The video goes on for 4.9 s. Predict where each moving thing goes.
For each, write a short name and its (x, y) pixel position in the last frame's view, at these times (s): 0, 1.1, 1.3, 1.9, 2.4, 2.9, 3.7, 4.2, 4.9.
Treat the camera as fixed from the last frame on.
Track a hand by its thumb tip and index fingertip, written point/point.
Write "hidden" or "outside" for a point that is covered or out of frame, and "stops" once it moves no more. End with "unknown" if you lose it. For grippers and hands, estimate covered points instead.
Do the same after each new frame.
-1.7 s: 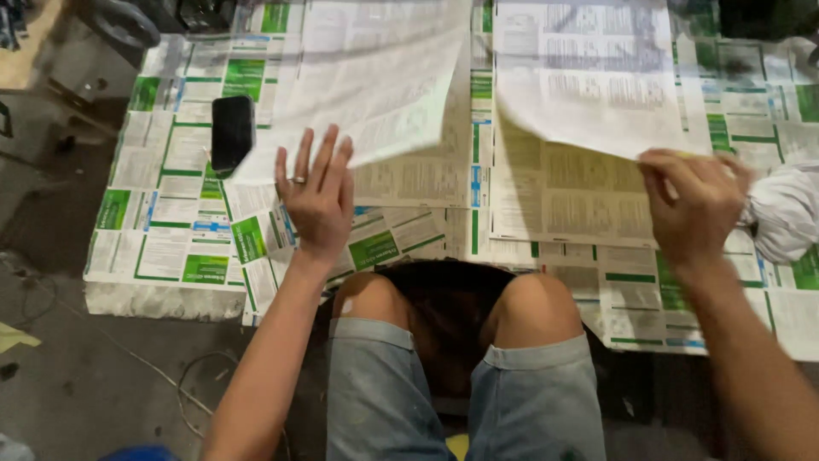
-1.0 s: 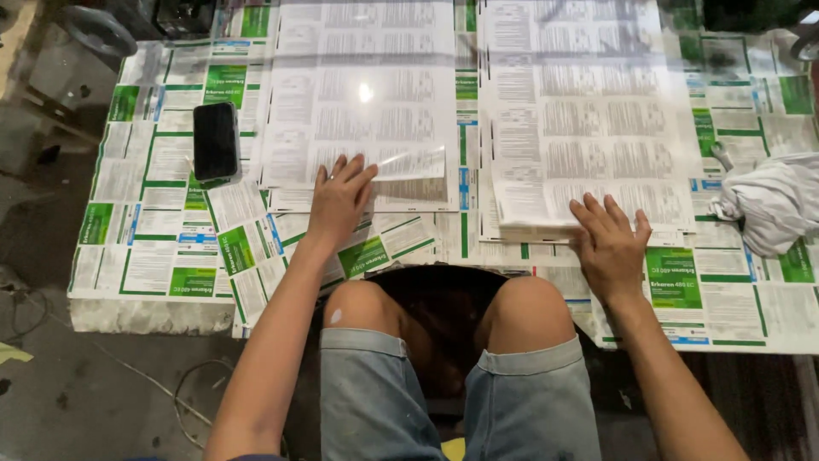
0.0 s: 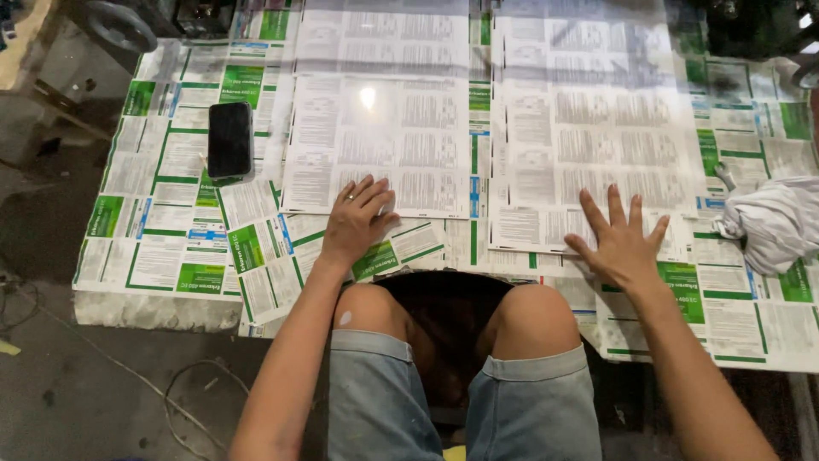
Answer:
glossy printed sheet: (380, 115) (387, 103) (386, 106) (389, 95) (388, 78) (388, 48) (397, 13) hidden hidden
glossy printed sheet: hidden hidden hidden hidden (418, 201) (418, 201) (389, 106) (388, 106) (378, 108)
white printed sheet: (589, 102) (583, 36) (583, 36) hidden hidden hidden hidden hidden hidden
white printed sheet: hidden (587, 145) (588, 140) (598, 119) (593, 116) (585, 119) (589, 82) (594, 42) (594, 42)
white printed sheet: hidden hidden hidden hidden hidden hidden (540, 216) (591, 157) (632, 130)
left hand: (395, 217)/(389, 195) (387, 206)/(382, 200) (386, 203)/(387, 195) (384, 206)/(392, 189) (391, 184)/(398, 169) (402, 166)/(402, 139) (397, 210)/(400, 199) (396, 208)/(400, 197) (379, 193)/(386, 170)
right hand: (566, 240)/(584, 194) (559, 261)/(559, 194) (585, 217)/(577, 213) (570, 236)/(572, 213) (552, 246)/(568, 215) (551, 246)/(565, 214) (551, 201)/(565, 159) (548, 262)/(548, 185) (630, 201)/(627, 202)

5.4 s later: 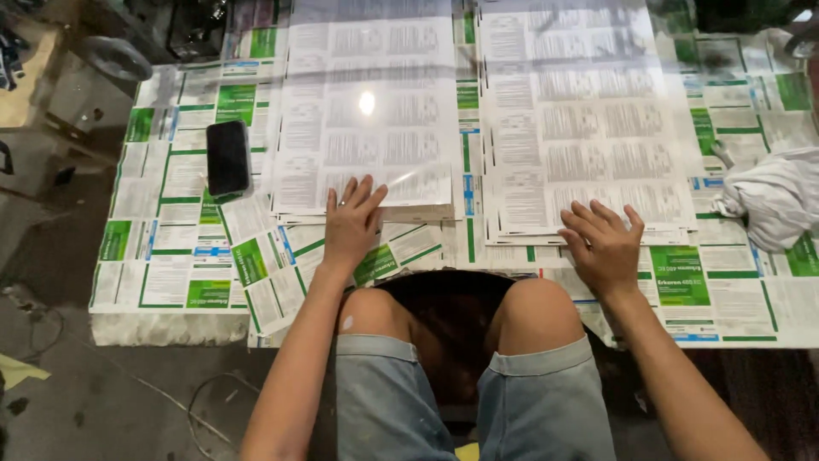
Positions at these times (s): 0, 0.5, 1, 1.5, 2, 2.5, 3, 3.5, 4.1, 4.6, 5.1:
glossy printed sheet: (370, 102) (365, 68) (357, 45) (357, 45) hidden hidden hidden hidden hidden hidden hidden
glossy printed sheet: hidden (404, 184) (404, 184) (364, 115) (365, 105) (361, 105) (359, 109) (361, 108) (367, 104) (365, 67) (365, 43)
white printed sheet: (580, 122) (573, 108) (566, 110) (563, 82) (561, 42) (555, 29) hidden hidden hidden hidden hidden
white printed sheet: hidden hidden hidden hidden (538, 192) (569, 132) (591, 110) (573, 112) (571, 117) (570, 109) (569, 99)
left hand: (379, 211)/(384, 188) (384, 160)/(386, 142) (387, 196)/(382, 169) (386, 215)/(382, 201) (378, 209)/(380, 200) (380, 207)/(385, 188) (371, 207)/(377, 182) (377, 213)/(385, 190) (387, 206)/(393, 186) (383, 158)/(389, 135) (393, 227)/(382, 196)
right hand: (565, 231)/(565, 215) (556, 224)/(574, 199) (554, 235)/(573, 205) (541, 220)/(566, 170) (537, 177)/(567, 128) (557, 238)/(544, 197) (568, 215)/(565, 204) (561, 227)/(579, 203) (559, 228)/(575, 201) (556, 229)/(574, 199) (551, 228)/(573, 186)

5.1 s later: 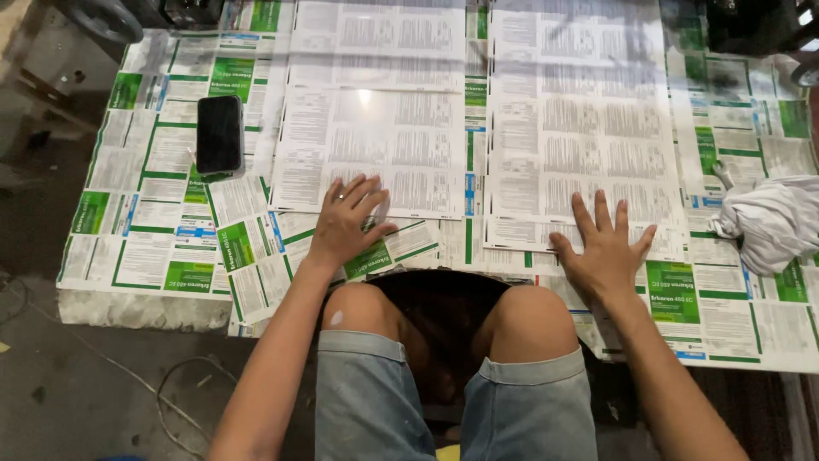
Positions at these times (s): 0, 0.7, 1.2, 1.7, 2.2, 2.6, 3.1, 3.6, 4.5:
glossy printed sheet: (372, 138) (375, 97) (372, 100) (367, 79) (374, 92) (372, 72) (376, 44) (376, 24) hidden
glossy printed sheet: hidden hidden hidden hidden hidden (396, 178) (396, 178) (365, 115) (362, 100)
white printed sheet: (582, 109) (575, 61) (571, 37) hidden hidden hidden hidden hidden hidden
white printed sheet: hidden (539, 204) (578, 136) (615, 120) (582, 121) (582, 120) (582, 119) (582, 118) (577, 48)
left hand: (393, 225)/(384, 192) (376, 212)/(385, 198) (379, 194)/(376, 188) (364, 164)/(358, 145) (375, 198)/(384, 179) (382, 172)/(388, 152) (388, 159)/(391, 136) (379, 216)/(373, 195) (365, 206)/(366, 192)
right hand: (553, 237)/(577, 197) (542, 176)/(570, 133) (557, 246)/(549, 198) (625, 190)/(621, 186) (562, 232)/(561, 211) (561, 231)/(580, 212) (557, 235)/(577, 208) (546, 257)/(572, 212) (540, 188)/(567, 144)

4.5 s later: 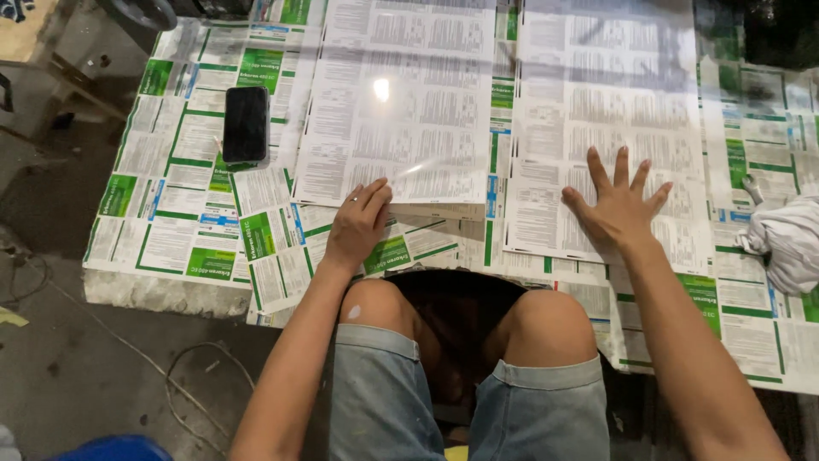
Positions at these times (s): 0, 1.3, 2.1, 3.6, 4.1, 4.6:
glossy printed sheet: (399, 100) (410, 106) (409, 59) hidden hidden hidden
glossy printed sheet: hidden hidden (409, 191) (402, 96) (400, 94) (405, 105)
white printed sheet: (563, 192) (619, 130) (610, 124) (606, 75) (613, 28) hidden
white printed sheet: hidden hidden hidden (551, 216) (605, 146) (628, 138)
left hand: (385, 205)/(387, 191) (388, 210)/(396, 191) (391, 162)/(398, 143) (401, 207)/(402, 195) (399, 199)/(401, 180) (394, 217)/(404, 192)
right hand: (562, 195)/(592, 152) (584, 252)/(583, 229) (572, 251)/(597, 220) (554, 186)/(592, 143) (576, 241)/(566, 213) (581, 251)/(585, 241)

